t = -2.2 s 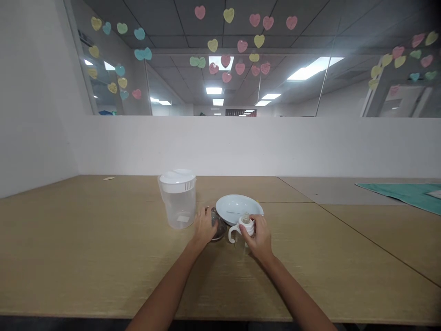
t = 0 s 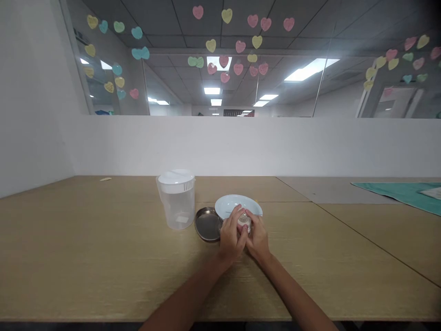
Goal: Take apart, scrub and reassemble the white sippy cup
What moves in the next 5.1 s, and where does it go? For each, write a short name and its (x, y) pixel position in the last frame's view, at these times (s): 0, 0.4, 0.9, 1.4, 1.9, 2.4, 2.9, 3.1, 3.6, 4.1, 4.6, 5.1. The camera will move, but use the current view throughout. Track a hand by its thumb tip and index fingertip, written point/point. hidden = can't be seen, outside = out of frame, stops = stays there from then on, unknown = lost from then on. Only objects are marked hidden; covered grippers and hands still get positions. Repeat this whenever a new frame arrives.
clear dome cap: (243, 219) (244, 217) (243, 218) (243, 217) (243, 217) (243, 218) (243, 216) (243, 217) (244, 218) (245, 216) (253, 221) (262, 209)
left hand: (244, 226)/(245, 210) (243, 226)/(245, 210) (243, 225)/(244, 210) (242, 225)/(244, 210) (243, 224)/(244, 210) (242, 225)/(243, 211) (235, 227)/(225, 203) (240, 233)/(233, 206) (247, 236)/(236, 207) (248, 237)/(239, 209) (249, 239)/(236, 209) (251, 237)/(240, 210)
right hand: (242, 227)/(245, 211) (241, 225)/(245, 211) (240, 223)/(245, 211) (239, 222)/(245, 211) (238, 222)/(246, 211) (239, 224)/(244, 211) (252, 222)/(256, 206) (252, 221)/(256, 206) (240, 226)/(246, 210) (242, 222)/(247, 210) (246, 229)/(257, 216) (260, 214)/(259, 201)

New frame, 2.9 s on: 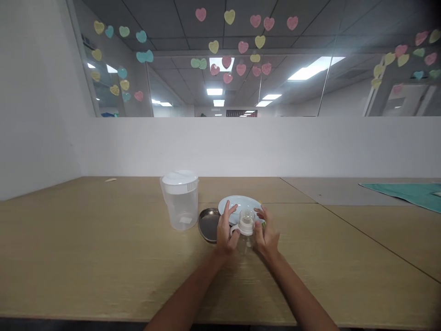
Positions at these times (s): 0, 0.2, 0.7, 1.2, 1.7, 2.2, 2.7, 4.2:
clear dome cap: (247, 217) (247, 218) (248, 219) (249, 217) (257, 222) (267, 211) hidden hidden
left hand: (239, 228)/(229, 203) (243, 234)/(237, 206) (251, 238)/(240, 208) (252, 238)/(242, 210) (253, 240)/(240, 209) (255, 238)/(244, 211) (255, 237)/(245, 213) (251, 237)/(246, 212)
right hand: (256, 223)/(260, 207) (256, 222)/(260, 207) (244, 227)/(250, 210) (245, 223)/(251, 211) (250, 230)/(261, 217) (264, 215)/(263, 202) (260, 221)/(252, 212) (246, 225)/(247, 220)

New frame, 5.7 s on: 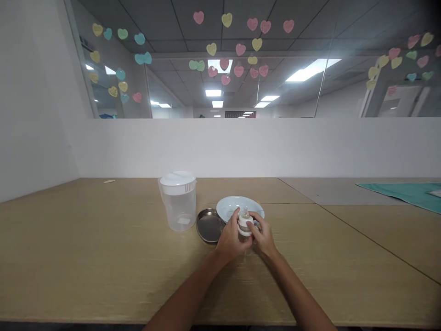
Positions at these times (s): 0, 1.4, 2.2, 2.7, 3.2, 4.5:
white screw collar ring: (245, 222) (278, 204) (267, 209) (258, 213) (260, 210) (252, 213)
silicone nipple with straw: (245, 214) (280, 205) (268, 209) (262, 211) (265, 210) (256, 212)
left hand: (251, 238)/(240, 209) (254, 238)/(242, 210) (253, 239)/(243, 211) (253, 239)/(243, 211) (256, 240)/(244, 212) (243, 224)/(240, 213)
right hand: (248, 221)/(246, 213) (277, 209)/(278, 205) (262, 211)/(272, 209) (253, 215)/(255, 213) (261, 209)/(259, 216) (254, 214)/(251, 209)

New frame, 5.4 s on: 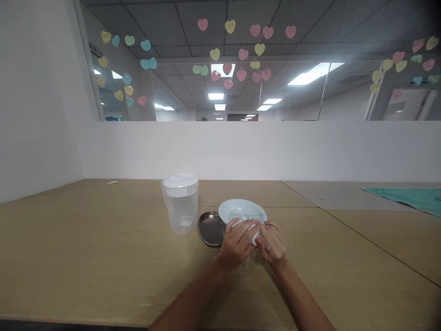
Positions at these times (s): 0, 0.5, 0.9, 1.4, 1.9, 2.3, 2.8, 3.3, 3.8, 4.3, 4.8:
white screw collar ring: (254, 234) (257, 236) (258, 239) (255, 235) (233, 216) (230, 220) (233, 221) stops
silicone nipple with straw: (260, 236) (267, 235) (274, 234) (281, 232) (266, 219) (260, 221) (257, 220) (246, 219) stops
left hand: (259, 242)/(259, 228) (261, 248)/(260, 230) (265, 254)/(264, 233) (261, 249)/(257, 227) (237, 219)/(230, 207) (234, 219)/(231, 215) (234, 219)/(230, 218) (232, 219)/(229, 217) (231, 219)/(230, 211) (192, 203)/(160, 208) (198, 205)/(170, 200)
right hand: (259, 240)/(257, 225) (264, 236)/(256, 228) (270, 237)/(260, 229) (286, 225)/(274, 229) (263, 216)/(270, 214) (255, 220)/(257, 220) (261, 219)/(256, 218) (264, 218)/(260, 219) (266, 218)/(260, 220) (263, 225)/(256, 225) (261, 225)/(257, 220)

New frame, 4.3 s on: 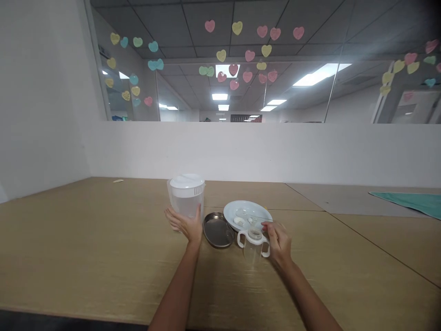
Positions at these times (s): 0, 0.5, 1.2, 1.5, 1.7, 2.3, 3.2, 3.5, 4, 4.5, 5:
clear pitcher with white lid: (187, 202) (192, 198) (220, 202) (225, 204) (229, 207) (227, 206) (193, 198) (188, 201) stops
left hand: (198, 204)/(167, 207) (204, 206)/(176, 200) (224, 218)/(213, 200) (225, 220)/(211, 204) (225, 221)/(215, 208) (223, 219)/(214, 205) (203, 205)/(177, 202) (201, 205)/(173, 205) (199, 204)/(171, 206) (211, 206)/(186, 198) (243, 212)/(247, 212)
right hand: (269, 227)/(262, 227) (266, 227)/(262, 222) (258, 232)/(256, 226) (260, 234)/(257, 224) (257, 235)/(256, 227) (254, 235)/(251, 232) (255, 233)/(253, 233) (255, 232)/(253, 232) (273, 223)/(271, 217) (268, 223)/(266, 219) (274, 227)/(272, 225)

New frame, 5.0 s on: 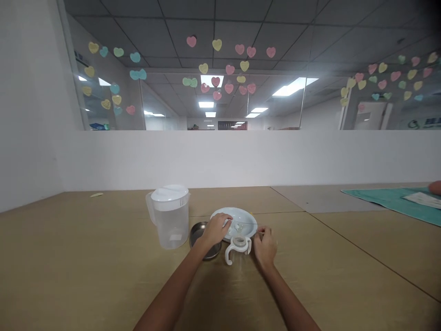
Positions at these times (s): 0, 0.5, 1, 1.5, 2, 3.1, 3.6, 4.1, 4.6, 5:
silicone nipple with straw: (238, 227) (238, 227) (238, 227) (233, 227) (229, 211) (234, 193) (228, 189) hidden hidden hidden
yellow sponge brush with green handle: hidden hidden hidden hidden hidden (256, 213) (245, 218) (255, 214) (253, 215) (258, 213)
left hand: (230, 222)/(234, 220) (240, 229)/(240, 231) (232, 234)/(237, 235) (227, 230)/(235, 225) (229, 212)/(235, 208) (239, 194)/(241, 192) (231, 190)/(234, 188) unknown

